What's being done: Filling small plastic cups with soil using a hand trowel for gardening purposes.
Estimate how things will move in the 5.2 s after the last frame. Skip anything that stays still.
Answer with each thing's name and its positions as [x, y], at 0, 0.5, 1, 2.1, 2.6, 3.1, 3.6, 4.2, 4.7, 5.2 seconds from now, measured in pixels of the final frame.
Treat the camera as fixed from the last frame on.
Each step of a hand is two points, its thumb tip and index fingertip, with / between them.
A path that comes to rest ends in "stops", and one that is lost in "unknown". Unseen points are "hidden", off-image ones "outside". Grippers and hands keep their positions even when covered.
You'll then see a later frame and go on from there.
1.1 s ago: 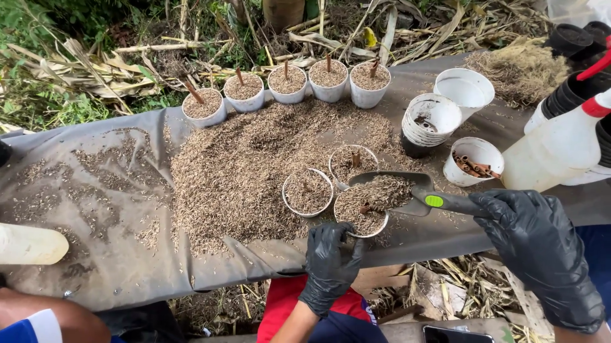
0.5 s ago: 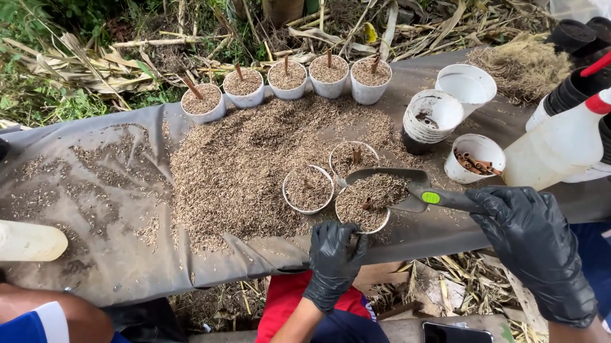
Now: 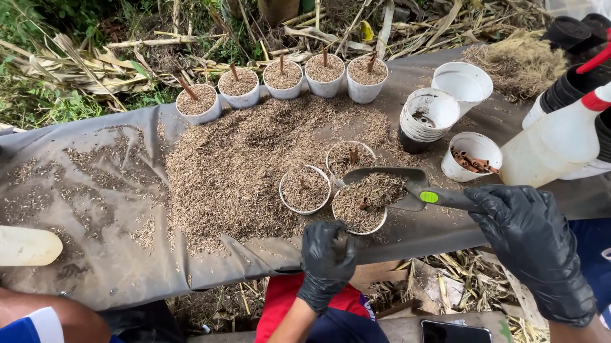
gray hand trowel with green spot: [420, 194] [422, 195] [419, 194] [415, 189] [421, 189] [423, 192] [418, 190] [422, 179] [332, 114] [370, 110]
left hand: [351, 237]/[344, 224] [352, 232]/[344, 224] [357, 233]/[345, 221] [361, 233]/[347, 227] [359, 232]/[344, 223] [359, 233]/[345, 222] [362, 232]/[348, 227] [354, 235]/[342, 225] [290, 235]/[289, 232] [264, 228]/[252, 211]
right hand: [482, 210]/[471, 186] [479, 210]/[480, 188] [478, 210]/[470, 187] [469, 202]/[464, 181] [478, 207]/[471, 185] [478, 208]/[474, 191] [474, 206]/[470, 188] [476, 208]/[486, 181] [371, 114]/[378, 106] [405, 136]/[413, 114]

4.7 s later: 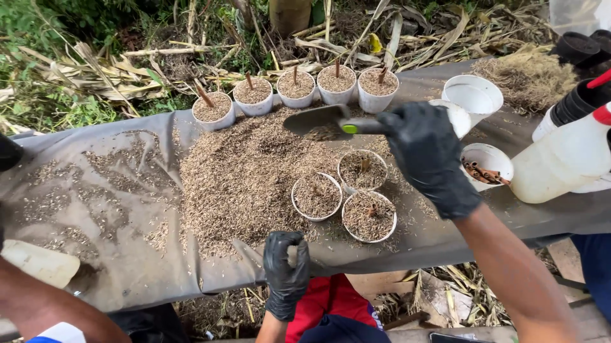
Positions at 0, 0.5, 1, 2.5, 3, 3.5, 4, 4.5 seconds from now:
gray hand trowel with green spot: [344, 126] [381, 122] [414, 163] [412, 162] [409, 172] [413, 178] [403, 169] [406, 165]
left hand: [300, 243]/[300, 240] [275, 236]/[263, 219] [329, 224]/[308, 189] [358, 176]/[347, 132] [366, 187]/[367, 167] [368, 194]/[367, 168] [365, 194]/[358, 155] [361, 194]/[366, 159]
right hand: [382, 126]/[389, 118] [415, 148]/[423, 126] [448, 197]/[451, 182] [444, 203]/[467, 188] [451, 205]/[447, 186] [448, 214]/[441, 192] [441, 200]/[448, 178] [443, 199]/[463, 182]

